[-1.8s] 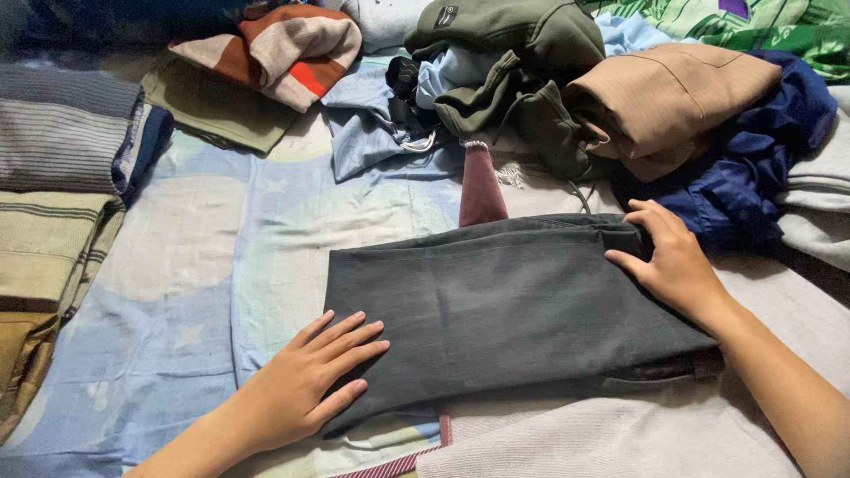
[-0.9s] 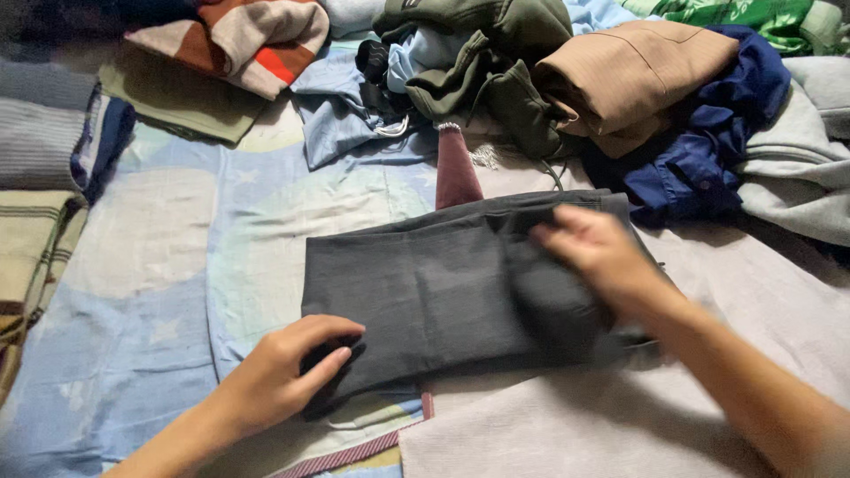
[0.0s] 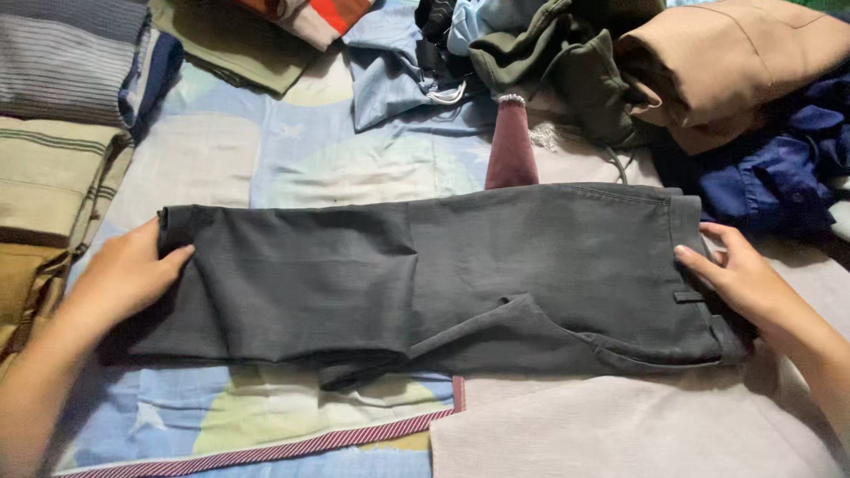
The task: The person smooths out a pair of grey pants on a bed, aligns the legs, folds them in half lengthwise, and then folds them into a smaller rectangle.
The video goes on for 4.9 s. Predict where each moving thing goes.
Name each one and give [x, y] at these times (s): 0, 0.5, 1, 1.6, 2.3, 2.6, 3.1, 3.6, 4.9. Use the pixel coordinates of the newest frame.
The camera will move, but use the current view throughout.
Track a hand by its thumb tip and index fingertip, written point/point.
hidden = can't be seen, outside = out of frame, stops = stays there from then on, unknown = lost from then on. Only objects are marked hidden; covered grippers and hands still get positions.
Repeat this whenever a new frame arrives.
dark grey pants: [432, 279] [461, 289] [504, 298] [504, 298] [504, 298] [504, 298] [460, 297] [467, 319] [255, 306]
left hand: [189, 251]/[180, 229] [84, 230]/[83, 195] [339, 310]/[348, 260] [343, 328]/[360, 275] [489, 281]/[487, 224] [462, 249]/[455, 201] [171, 279]/[167, 246] [179, 248]/[145, 203] [9, 228]/[1, 179]
right hand: [677, 256]/[699, 232] [780, 235]/[820, 180] [654, 239]/[676, 175] [647, 463]/[565, 322] [514, 277]/[497, 231] [538, 243]/[526, 203] [541, 245]/[529, 205] [396, 275]/[377, 228] [424, 192]/[427, 163]

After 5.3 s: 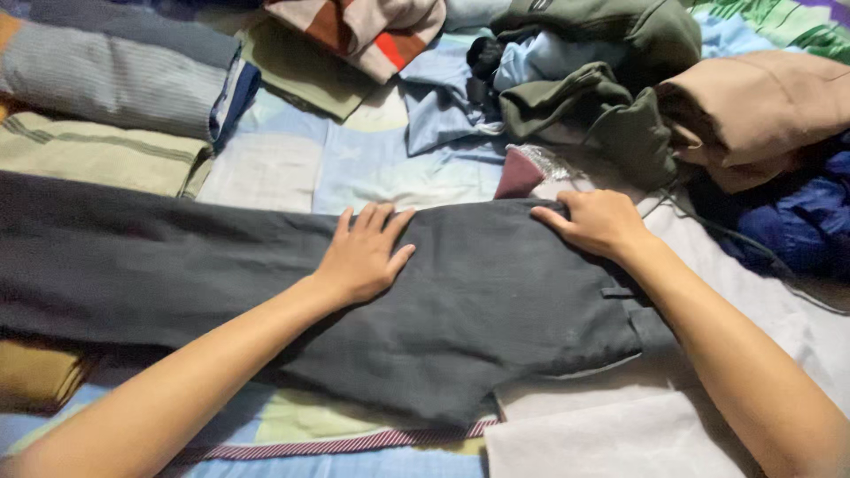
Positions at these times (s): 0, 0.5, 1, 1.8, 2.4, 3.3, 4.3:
dark grey pants: [352, 325] [337, 285] [349, 234] [360, 232] [328, 221] [328, 221] [377, 238]
left hand: [412, 249]/[406, 208] [245, 228]/[215, 225] [240, 160]/[205, 150] [8, 149]/outside [386, 216]/[386, 180] [368, 194]/[384, 157] [367, 190]/[371, 181]
right hand: [537, 215]/[565, 214] [548, 203]/[581, 191] [545, 175]/[577, 169] [365, 319]/[346, 263] [379, 304]/[359, 259] [503, 190]/[524, 156] [520, 183]/[541, 174]

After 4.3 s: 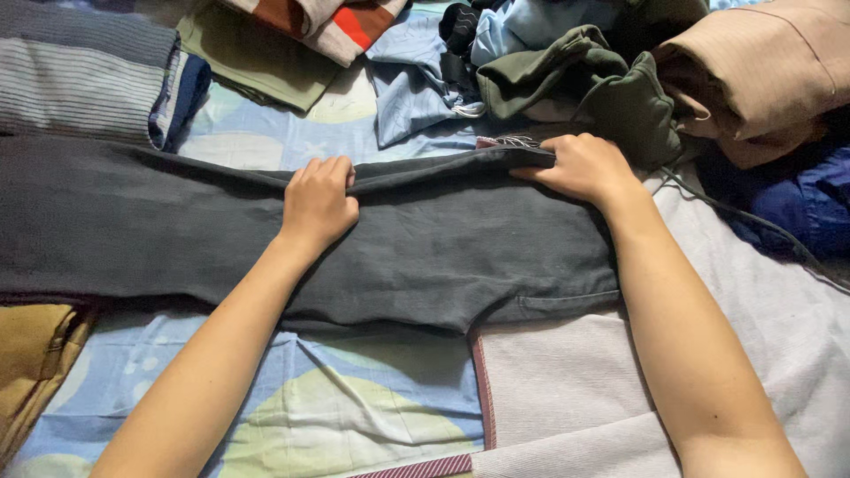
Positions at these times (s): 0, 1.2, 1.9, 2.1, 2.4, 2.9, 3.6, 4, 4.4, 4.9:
dark grey pants: [359, 246] [349, 250] [375, 280] [383, 316] [388, 325] [409, 336] [372, 289] [378, 288] [384, 295] [392, 297]
left hand: [344, 192]/[347, 182] [338, 184]/[328, 175] [225, 379]/[238, 352] outside/[245, 472] outside [382, 379]/[370, 355] [401, 375]/[366, 346] [392, 389]/[363, 399] [369, 393]/[361, 372] [341, 317]/[310, 320]
right hand: [516, 175]/[539, 162] [584, 181]/[585, 145] [772, 367]/[712, 300] outside/[718, 393] outside/[724, 417] [663, 342]/[671, 347] [449, 273]/[436, 253] [449, 319]/[413, 250] [448, 309]/[413, 244] [467, 261]/[440, 218]

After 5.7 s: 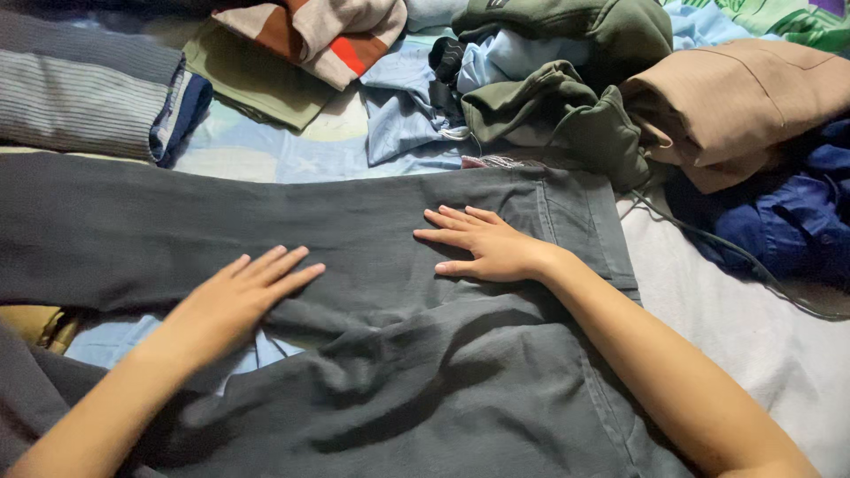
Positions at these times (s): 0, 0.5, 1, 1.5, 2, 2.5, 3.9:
dark grey pants: [372, 305] [372, 305] [372, 306] [376, 298] [379, 294] [391, 297] [391, 297]
left hand: [253, 307]/[324, 261] [178, 305]/[253, 245] [249, 236]/[254, 200] [222, 180]/[227, 161] [332, 186]/[338, 151] [418, 222]/[416, 184] [403, 216]/[404, 177]
right hand: [440, 275]/[417, 235] [459, 253]/[439, 215] [536, 179]/[554, 162] [535, 182]/[561, 176] [527, 174]/[554, 163] [490, 197]/[491, 162] [489, 197]/[489, 165]

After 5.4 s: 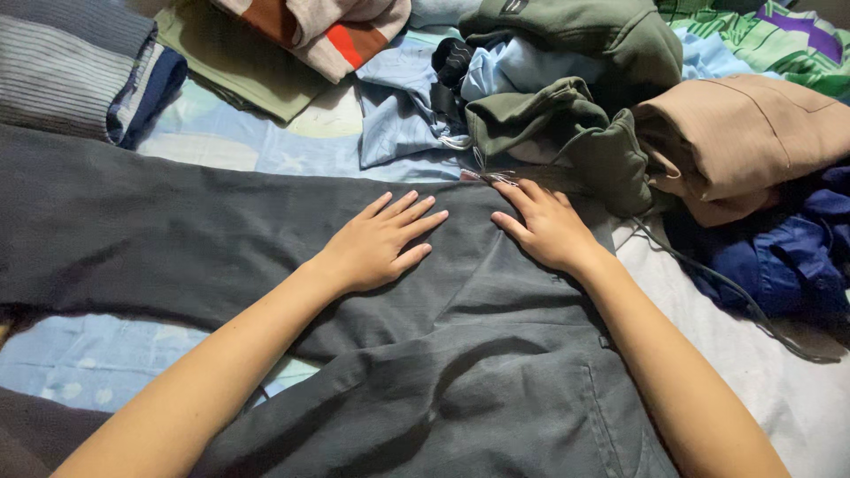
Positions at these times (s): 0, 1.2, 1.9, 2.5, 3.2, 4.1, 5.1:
dark grey pants: [379, 319] [379, 319] [379, 319] [391, 325] [389, 329] [383, 346] [408, 331]
left hand: [427, 252]/[444, 214] [423, 241]/[403, 240] [423, 239]/[417, 230] [422, 239]/[423, 208] [420, 239]/[422, 208] [555, 401]/[568, 370] outside
right hand: [496, 219]/[498, 182] [494, 217]/[498, 182] [495, 217]/[497, 182] [551, 203]/[562, 199] [553, 188]/[558, 195] [614, 253]/[601, 236] [656, 326]/[631, 300]

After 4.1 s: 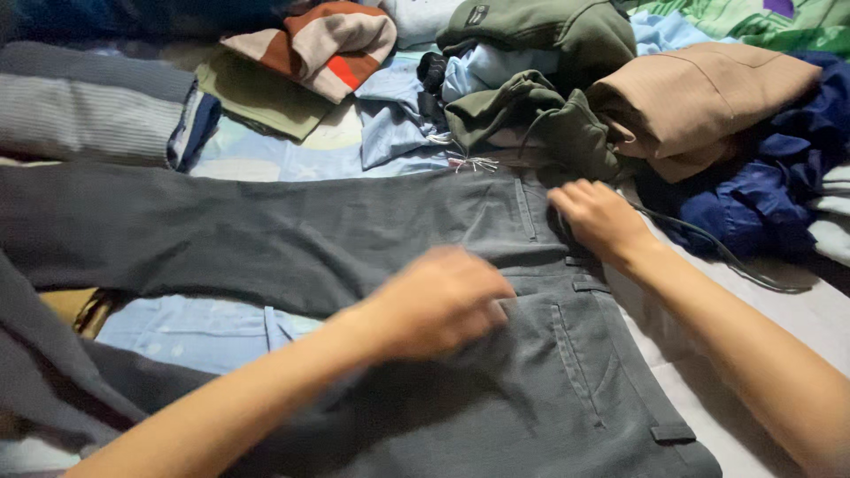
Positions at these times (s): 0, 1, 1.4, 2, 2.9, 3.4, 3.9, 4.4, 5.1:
dark grey pants: [352, 285] [374, 277] [372, 279] [383, 273] [393, 270] [346, 248] [368, 275] [356, 266] [358, 256]
left hand: [491, 320]/[503, 297] outside/[612, 450] [545, 450]/[545, 428] [541, 439]/[535, 430] [491, 184]/[483, 168] [463, 198]/[452, 189] [422, 231]/[415, 211] [424, 216]/[422, 198] [339, 265]/[334, 252]
right hand: [570, 214]/[556, 200] [614, 274]/[591, 254] [579, 271]/[558, 254] [557, 279]/[539, 274] [599, 279]/[570, 274] [568, 262]/[549, 248] [567, 244]/[556, 244] [562, 199]/[573, 189] [571, 238]/[569, 238]

